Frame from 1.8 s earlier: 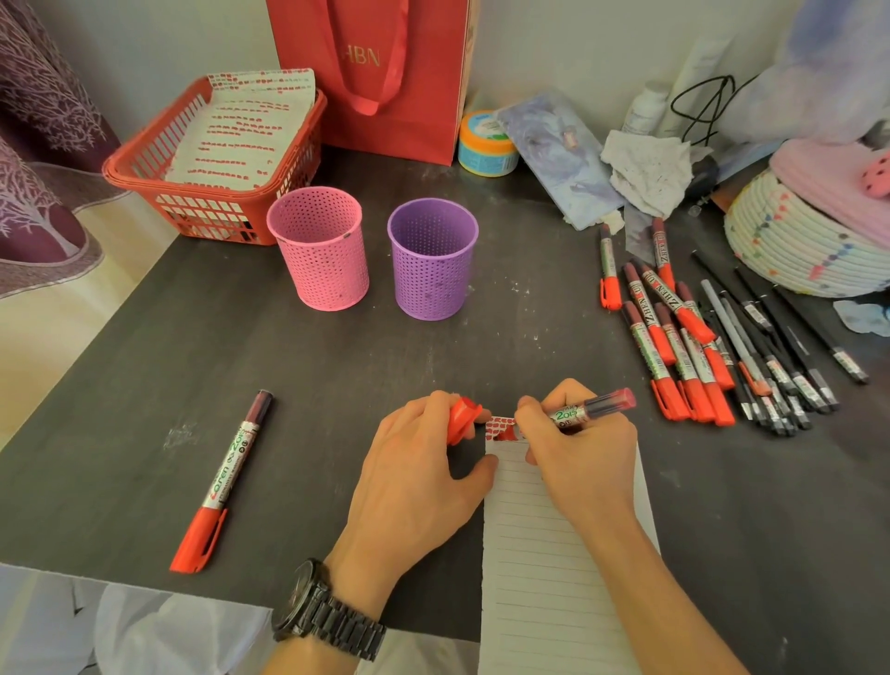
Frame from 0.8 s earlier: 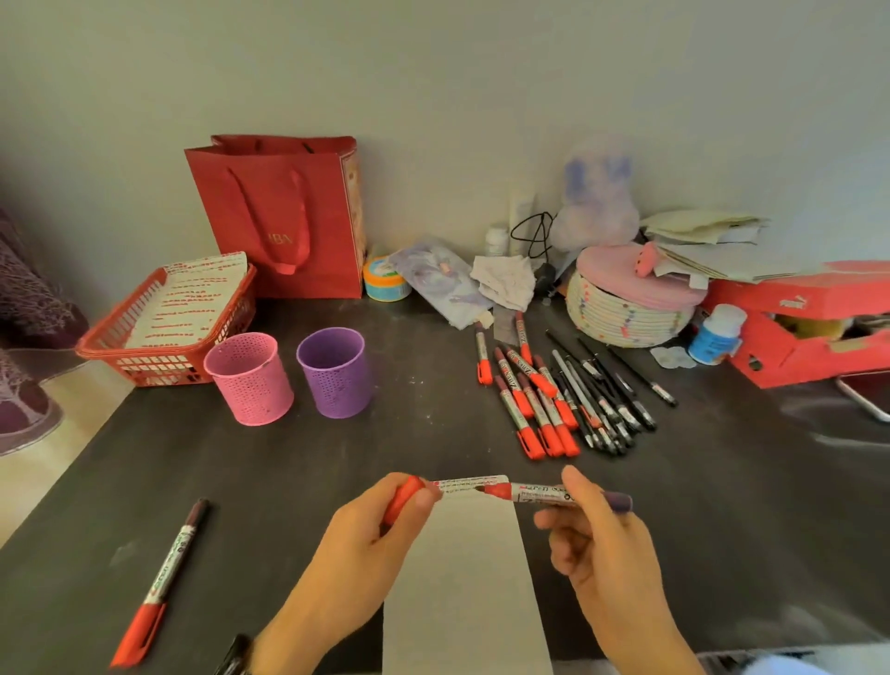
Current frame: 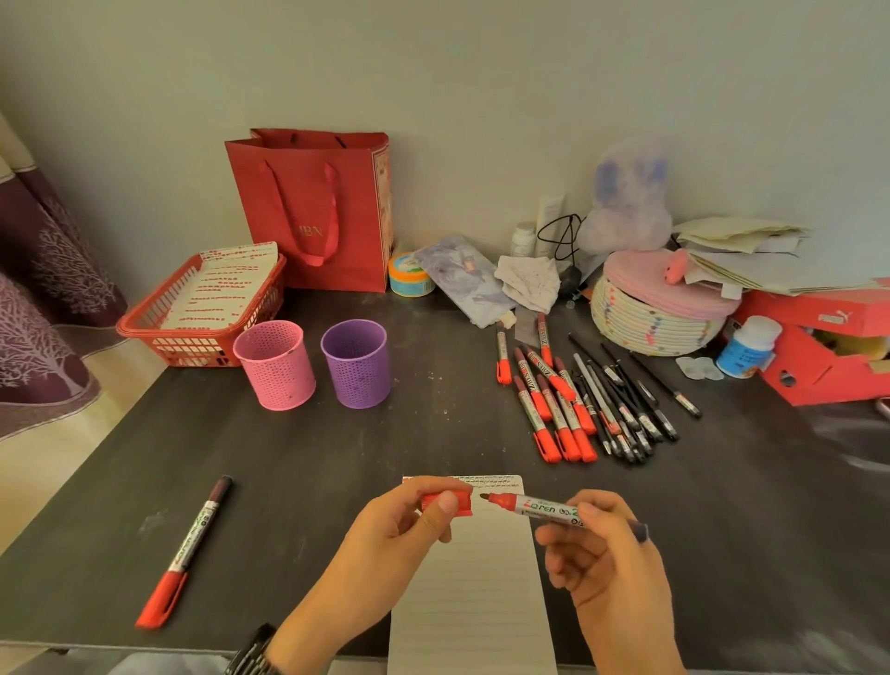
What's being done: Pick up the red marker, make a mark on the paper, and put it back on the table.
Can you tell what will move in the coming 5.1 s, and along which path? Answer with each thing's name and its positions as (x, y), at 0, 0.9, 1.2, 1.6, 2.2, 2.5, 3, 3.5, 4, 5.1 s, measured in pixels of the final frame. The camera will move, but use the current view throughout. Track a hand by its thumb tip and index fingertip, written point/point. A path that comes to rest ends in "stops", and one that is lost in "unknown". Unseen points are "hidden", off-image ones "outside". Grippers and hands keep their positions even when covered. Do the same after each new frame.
red marker with maroon end: (563, 514) (464, 550) (449, 561) (447, 588) (373, 568) (368, 524) (265, 557) (166, 527) (171, 530) (168, 542)
red marker cap: (446, 502) (433, 511) (417, 516) (433, 556) hidden hidden hidden hidden (146, 580) hidden
left hand: (450, 498)/(470, 483) (419, 461)/(436, 457) (398, 418)/(429, 446) (424, 450)/(403, 495) (343, 435)/(316, 484) (334, 402)/(315, 455) (239, 577)/(254, 556) (135, 547)/(151, 531) (184, 554)/(150, 525) (493, 407)/(495, 379)
right hand: (572, 509)/(559, 510) (497, 564)/(450, 587) (479, 568)/(428, 596) (477, 596)/(428, 634) (401, 586)/(368, 628) (397, 525)/(367, 567) (289, 559)/(289, 498) (329, 573)/(385, 543) (349, 550)/(389, 542) (508, 548)/(499, 520)

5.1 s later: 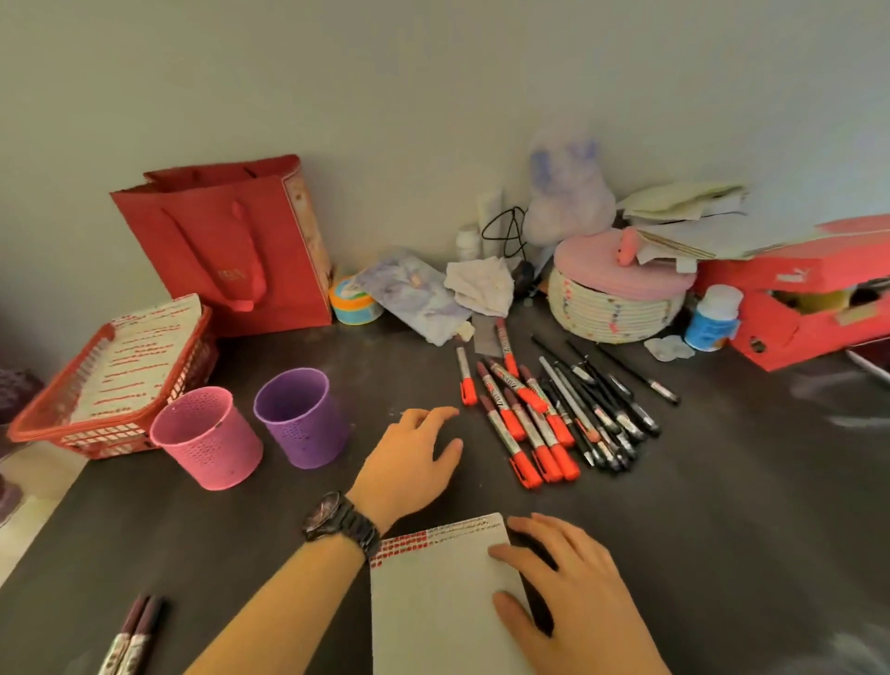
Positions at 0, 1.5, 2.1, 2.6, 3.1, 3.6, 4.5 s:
red marker with dark end: (464, 374) (495, 609) (535, 471) (463, 489) (465, 506) stops
red marker cap: (469, 392) (443, 647) (315, 583) (356, 549) (366, 546) stops
left hand: (460, 439)/(458, 405) (410, 610)/outside (289, 586)/(337, 621) (375, 573)/(368, 549) (381, 573)/(370, 542) (384, 570)/(369, 540) (387, 568)/(371, 534)
right hand: (498, 610)/(486, 573) (492, 553)/(496, 618) (534, 421)/(510, 479) (395, 483)/(398, 506) (409, 502)/(413, 529) stops

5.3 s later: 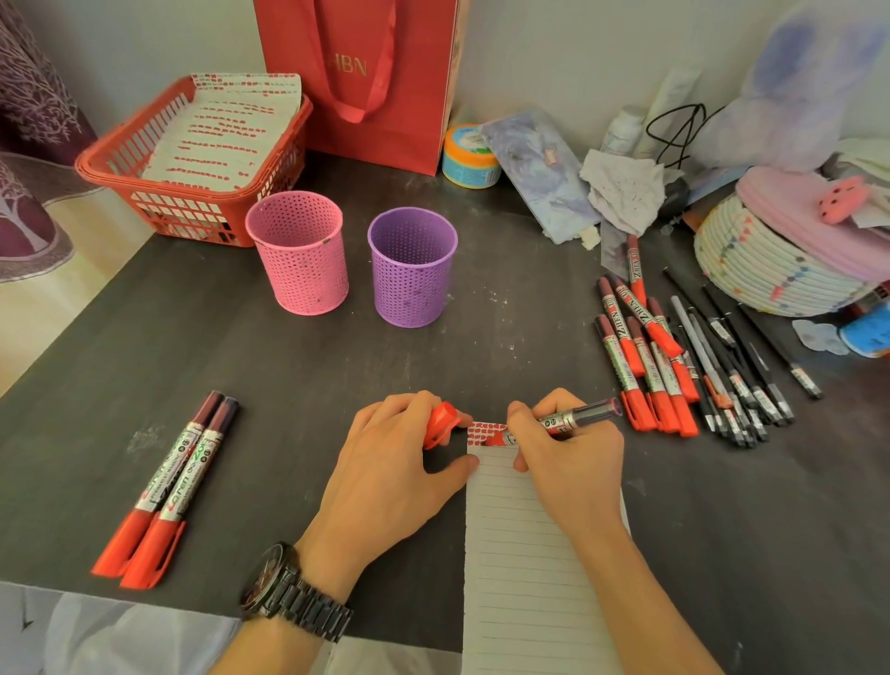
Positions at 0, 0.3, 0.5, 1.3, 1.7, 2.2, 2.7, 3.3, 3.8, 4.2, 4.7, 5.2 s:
red marker with dark end: (553, 425) (567, 420) (587, 412) (760, 540) (807, 544) (739, 534) (656, 568) (648, 588) (563, 633) (595, 671) (523, 577) (278, 500)
red marker cap: (441, 425) (440, 424) (440, 424) (552, 482) (631, 506) (644, 514) (578, 542) (594, 530) (541, 598) (552, 619) (444, 568) (210, 561)
left hand: (479, 459)/(457, 416) (478, 461)/(462, 418) (481, 463)/(462, 422) (577, 510)/(566, 446) (660, 545)/(677, 480) (679, 556)/(698, 496) (631, 583)/(627, 514) (654, 608)/(629, 396) (514, 401)/(505, 510) (534, 447)/(508, 527) (450, 540)/(474, 540) (193, 599)/(223, 511)
right hand: (515, 403)/(518, 430) (531, 397)/(537, 427) (552, 372)/(547, 401) (794, 514)/(742, 539) (858, 520)/(763, 510) (799, 516)/(700, 504) (698, 594)/(654, 556) (648, 594)/(606, 584) outside/(529, 649) outside/(553, 662) (546, 585)/(538, 554) (341, 441)/(356, 397)

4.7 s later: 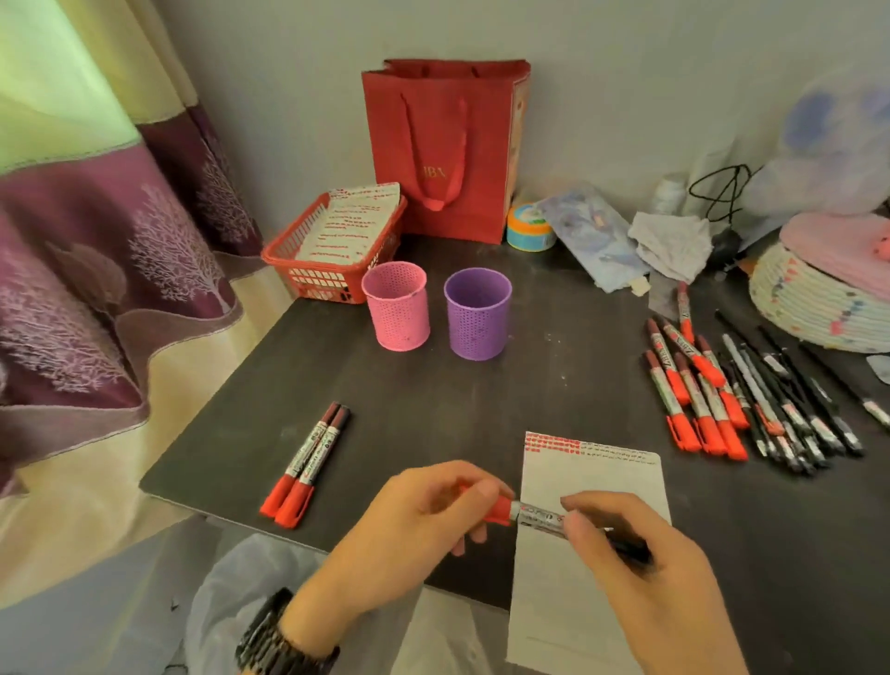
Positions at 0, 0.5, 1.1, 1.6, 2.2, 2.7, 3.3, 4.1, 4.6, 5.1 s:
red marker with dark end: (549, 522) (377, 460) (339, 467) (338, 478) (340, 466) stops
red marker with reddish end: (670, 401) (670, 401) (670, 401) (670, 401) (670, 401) (670, 401) (658, 382) (620, 441) (653, 541) (628, 499)
red marker cap: (489, 508) (334, 491) (316, 510) (314, 520) stops
red marker cap: (684, 433) (684, 433) (684, 433) (684, 433) (684, 433) (684, 433) (665, 416) (570, 455) hidden hidden
left hand: (492, 481)/(514, 496) (333, 495)/(349, 453) (278, 516)/(290, 482) (273, 523)/(289, 491) (278, 518)/(288, 490) (558, 431)/(565, 403) (694, 429)/(679, 415) (558, 434)/(594, 449) (608, 501)/(578, 547) (585, 476)/(559, 532)
right hand: (564, 523)/(559, 502) (421, 430)/(433, 400) (351, 426)/(359, 396) (350, 434)/(362, 404) (365, 426)/(384, 404) (666, 526)/(671, 494) (673, 540)/(677, 518) (701, 467)/(678, 444) (687, 477)/(684, 538) (668, 410)/(685, 484)

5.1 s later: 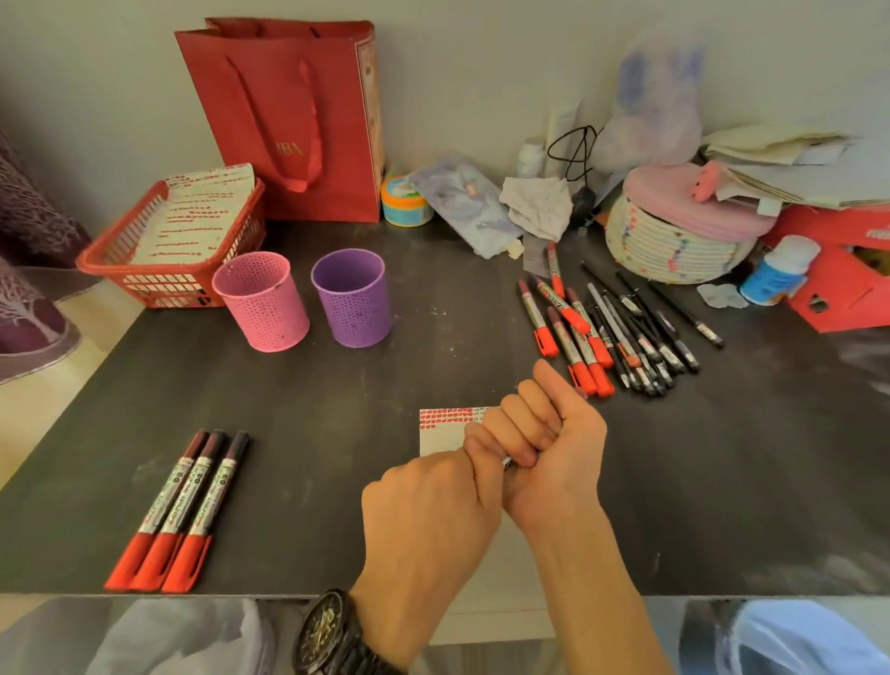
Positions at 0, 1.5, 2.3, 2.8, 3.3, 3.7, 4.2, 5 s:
red marker with reddish end: (512, 457) (500, 399) (497, 400) (499, 399) (518, 382) (581, 402) (640, 405) (591, 415)
red marker cap: hidden (400, 422) (400, 422) (401, 423) (399, 423) (388, 412) (476, 398) (511, 407)
left hand: (468, 445)/(447, 507) (437, 438)/(422, 413) (436, 439)/(410, 429) (439, 439)/(408, 435) (440, 440)/(417, 428) (415, 402)/(407, 417) (512, 411)/(506, 382) (547, 439)/(566, 380)
right hand: (533, 365)/(555, 431) (456, 388)/(461, 407) (458, 386)/(461, 407) (458, 387)/(461, 407) (477, 353)/(486, 388) (575, 382)/(538, 384) (651, 388)/(623, 391) (618, 404)/(586, 410)

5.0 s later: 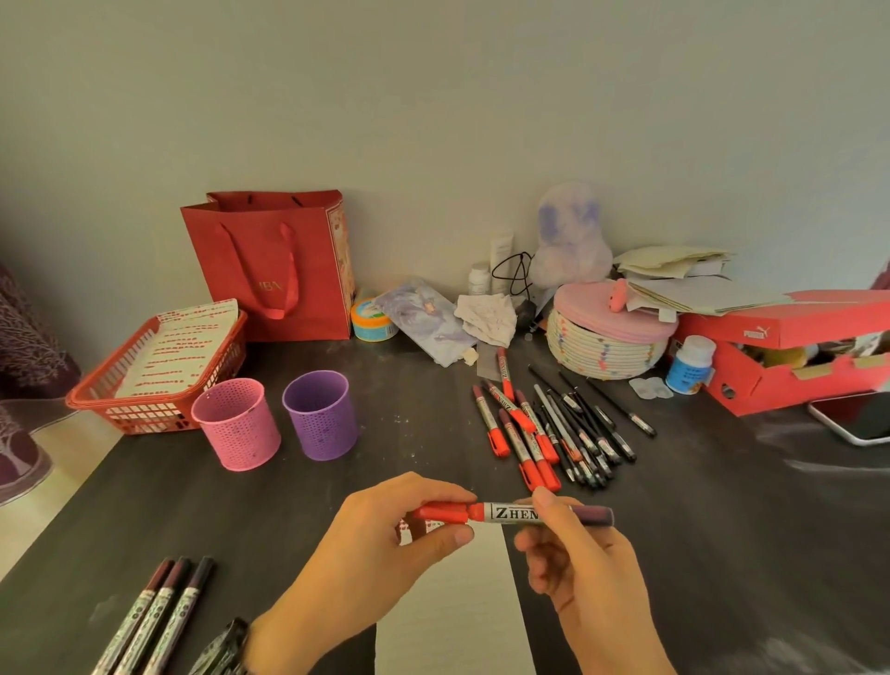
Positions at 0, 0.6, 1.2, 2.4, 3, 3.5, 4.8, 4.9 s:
red marker with reddish end: (517, 514) (481, 549) (453, 602) (457, 632) (279, 593) (206, 617) (196, 637) (193, 636)
red marker cap: (444, 512) (418, 543) (399, 590) (411, 609) (239, 662) outside outside outside
left hand: (473, 540)/(485, 485) (449, 563)/(462, 526) (428, 617)/(440, 558) (395, 565)/(437, 590) outside/(182, 646) outside/(150, 634) outside/(145, 621) outside/(154, 616)
right hand: (530, 503)/(510, 510) (491, 551)/(473, 525) (468, 597)/(448, 605) (481, 634)/(459, 639) (287, 553)/(301, 529) (202, 576)/(223, 543) (191, 593)/(224, 546) (186, 584)/(228, 539)

